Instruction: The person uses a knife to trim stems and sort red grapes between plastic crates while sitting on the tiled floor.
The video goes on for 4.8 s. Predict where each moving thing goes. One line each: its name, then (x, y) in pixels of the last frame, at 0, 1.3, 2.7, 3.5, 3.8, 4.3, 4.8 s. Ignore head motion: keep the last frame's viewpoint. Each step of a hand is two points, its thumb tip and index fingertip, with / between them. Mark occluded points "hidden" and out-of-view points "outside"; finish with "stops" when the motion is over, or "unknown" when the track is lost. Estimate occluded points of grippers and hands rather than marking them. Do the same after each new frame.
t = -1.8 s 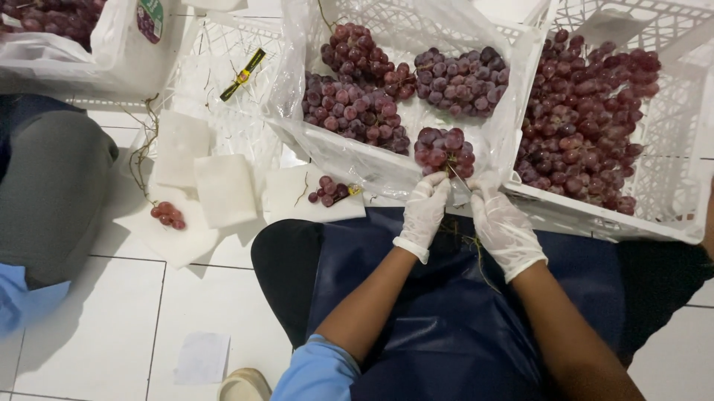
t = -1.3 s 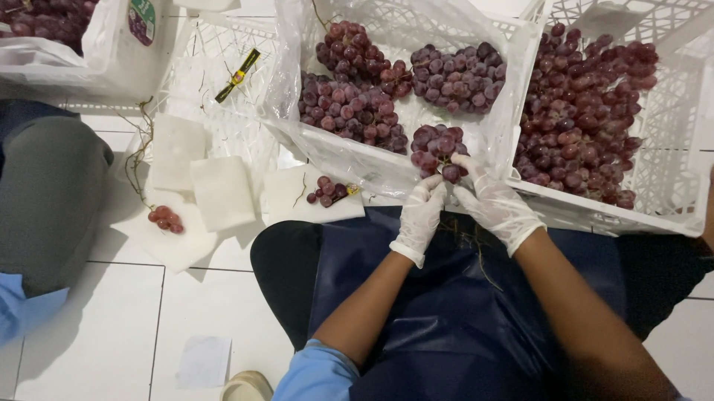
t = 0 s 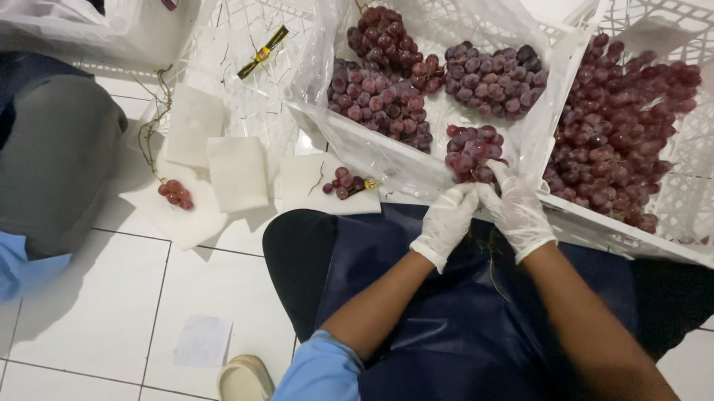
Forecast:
pink-handled knife: hidden (623, 245) (665, 252) (696, 280) (686, 282) (697, 285) outside
small bunch of red grapes: (474, 153) (452, 136) stops
small cluster of red grapes: hidden (576, 193) (636, 174) (668, 194) (660, 212) (688, 213) outside
left hand: (478, 190)/(477, 187) (546, 137)/(532, 134) (643, 176)/(637, 141) (667, 207)/(668, 155) (656, 223)/(676, 169) (677, 229)/(696, 175) outside
right hand: (476, 181)/(483, 154) (619, 209)/(577, 210) (669, 222)/(666, 179) (699, 258)/(689, 199) (679, 268)/(687, 208) (700, 270)/(692, 210) (696, 279)/outside

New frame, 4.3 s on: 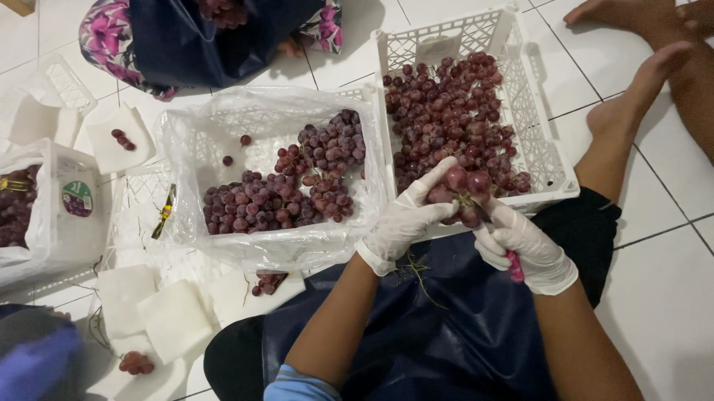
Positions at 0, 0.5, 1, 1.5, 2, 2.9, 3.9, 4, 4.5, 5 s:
pink-handled knife: (502, 244) (546, 250) (601, 234) (602, 233) (604, 231) (601, 245) hidden hidden (556, 201) (563, 207)
small cluster of red grapes: (463, 193) (516, 195) (581, 175) (569, 178) (579, 177) (570, 192) (518, 190) (581, 177) hidden hidden
left hand: (461, 208)/(455, 161) (508, 215)/(520, 163) (580, 182)/(574, 163) (559, 188)/(560, 175) (585, 181)/(591, 168) (564, 202)/(561, 197) (512, 196)/(514, 193) (490, 198)/(493, 194) (494, 151)/(488, 146) (444, 151)/(442, 134)
right hand: (493, 232)/(467, 187) (521, 233)/(511, 197) (577, 204)/(578, 168) (573, 198)/(579, 165) (575, 201)/(577, 164) (574, 208)/(574, 180) (526, 197)/(531, 176) (557, 190)/(565, 171) (507, 173)/(513, 147) (515, 177)/(499, 159)

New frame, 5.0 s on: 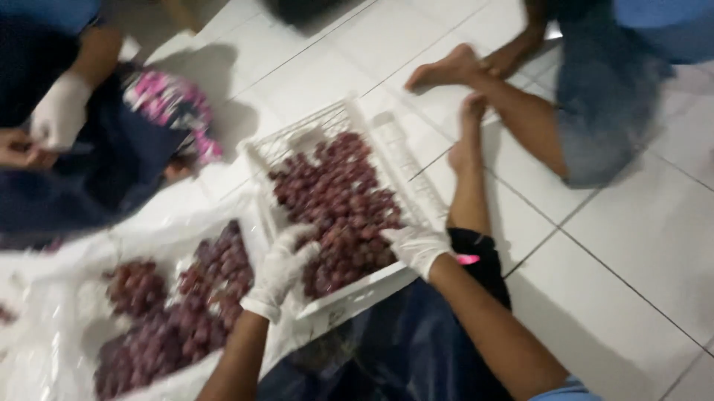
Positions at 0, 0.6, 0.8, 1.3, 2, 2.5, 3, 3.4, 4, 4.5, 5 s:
pink-handled knife: (446, 255) (372, 250) (363, 298) (314, 300) outside (305, 390) (288, 383) (273, 376) (272, 361) (271, 341) (268, 365)
small bunch of red grapes: (229, 305) (229, 305) (244, 316) (249, 311) (225, 336) (234, 334) (240, 341) (243, 347) (240, 340) (248, 332) (248, 332)
left hand: (317, 244)/(314, 227) (172, 322)/(174, 305) (210, 306)/(218, 297) (218, 290)/(224, 289) (231, 322)/(236, 314) (240, 374)/(242, 358) (253, 377)/(252, 361) (281, 380)/(272, 360) (245, 381)/(232, 344) (250, 368)/(247, 353) (257, 373)/(253, 358)
right hand: (398, 241)/(382, 226) (340, 241)/(335, 224) (339, 279)/(329, 264) (273, 281)/(268, 280) outside/(80, 387) (278, 383)/(269, 362) (252, 398)/(235, 373) outside/(223, 391) (239, 390)/(235, 359) (245, 363)/(229, 348) (245, 390)/(227, 360)

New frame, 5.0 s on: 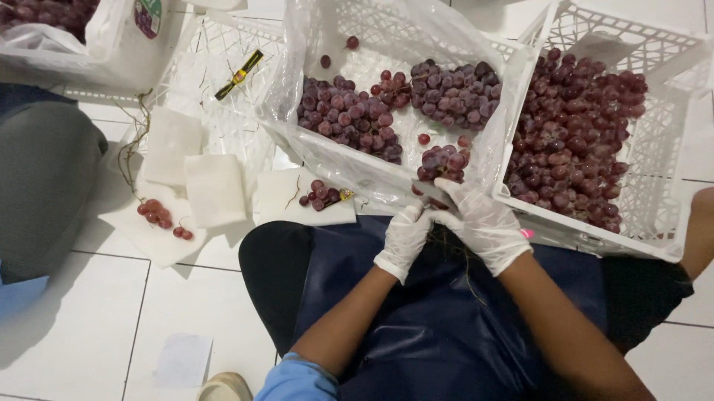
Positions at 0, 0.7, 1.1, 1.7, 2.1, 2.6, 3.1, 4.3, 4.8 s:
pink-handled knife: (474, 212) (476, 177) (465, 236) (521, 204) (532, 196) (531, 200) (532, 226) hidden (519, 267)
left hand: (433, 207)/(428, 192) (436, 209)/(433, 195) (438, 209)/(441, 194) (448, 219)/(449, 198) (452, 222)/(450, 199) (461, 223)/(457, 203) (459, 220)/(457, 200) (427, 222)/(430, 207) (427, 219)/(429, 205)
right hand: (436, 212)/(438, 178) (431, 177)/(435, 157) (441, 230)/(437, 197) (454, 201)/(452, 185) (456, 203)/(448, 176) (449, 200)/(457, 190) (454, 198)/(451, 178) (539, 200)/(526, 179) (473, 240)/(483, 228)

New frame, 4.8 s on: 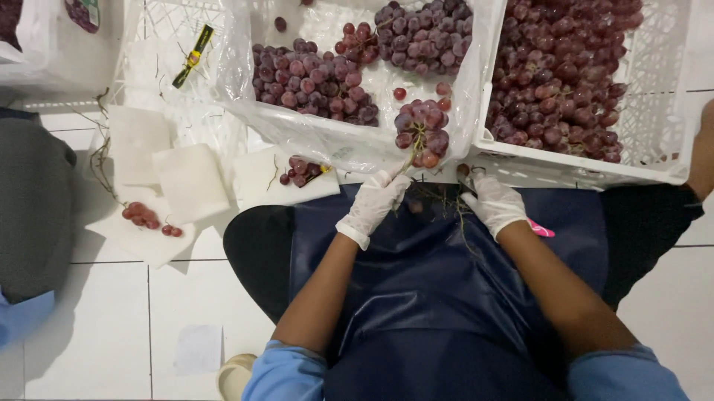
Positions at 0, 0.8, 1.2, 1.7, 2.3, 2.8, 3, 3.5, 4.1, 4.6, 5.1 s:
pink-handled knife: (515, 216) (596, 186) (470, 214) hidden hidden (553, 115) (566, 120) (632, 130) (617, 123) (606, 117) (608, 149)
small bunch of red grapes: (422, 130) (420, 132) (420, 132) (420, 133) (418, 132) (418, 134) (419, 134) (415, 134) (411, 135) stops
loose red grape: (463, 170) (554, 126) hidden hidden hidden hidden hidden hidden hidden hidden hidden
loose red grape: (416, 207) (416, 207) (428, 197) (542, 155) hidden hidden hidden hidden hidden hidden hidden
left hand: (410, 182)/(411, 167) (404, 180)/(409, 158) (404, 182)/(407, 169) (406, 180)/(410, 170) (406, 182)/(407, 173) (401, 182)/(404, 170) (402, 180)/(404, 169) (399, 180)/(400, 170) (397, 182)/(401, 173) (392, 180)/(396, 172) (391, 179)/(391, 165)
right hand: (465, 196)/(474, 181) (580, 138)/(570, 126) (432, 212)/(424, 204) (515, 179)/(521, 152) (472, 160)/(477, 135) (525, 108)/(517, 105) (519, 110)/(523, 111) (606, 76)/(612, 60) (573, 105)/(581, 95) (575, 107)/(574, 101) (577, 112)/(563, 113)

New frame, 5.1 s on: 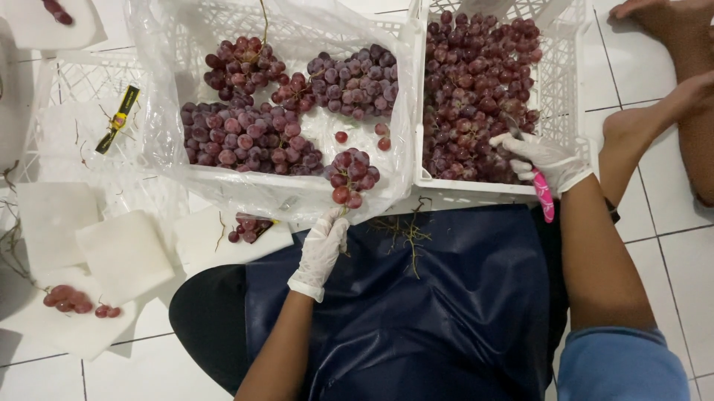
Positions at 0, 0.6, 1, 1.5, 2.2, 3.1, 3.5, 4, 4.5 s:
pink-handled knife: (534, 173) (531, 172) (529, 171) (562, 178) (585, 190) (584, 203) (575, 175) (526, 230) hidden
small bunch of red grapes: (351, 176) (352, 177) (353, 177) (353, 174) (353, 172) (355, 172) (364, 157) (361, 151) (361, 151)
left hand: (343, 222)/(342, 207) (346, 221)/(350, 211) (345, 220)/(348, 210) (344, 219)/(344, 205) (344, 219)/(344, 204) (346, 217)/(348, 202) (402, 190)/(384, 159) (465, 231)/(462, 213) (286, 278)/(291, 273)
right hand: (503, 142)/(492, 142) (477, 161)/(475, 147) (495, 144)/(485, 141) (515, 169)/(526, 173) (532, 182)/(530, 181) (535, 190)/(529, 182) (539, 158)/(542, 169) (469, 226)/(476, 224) (318, 243)/(320, 232)

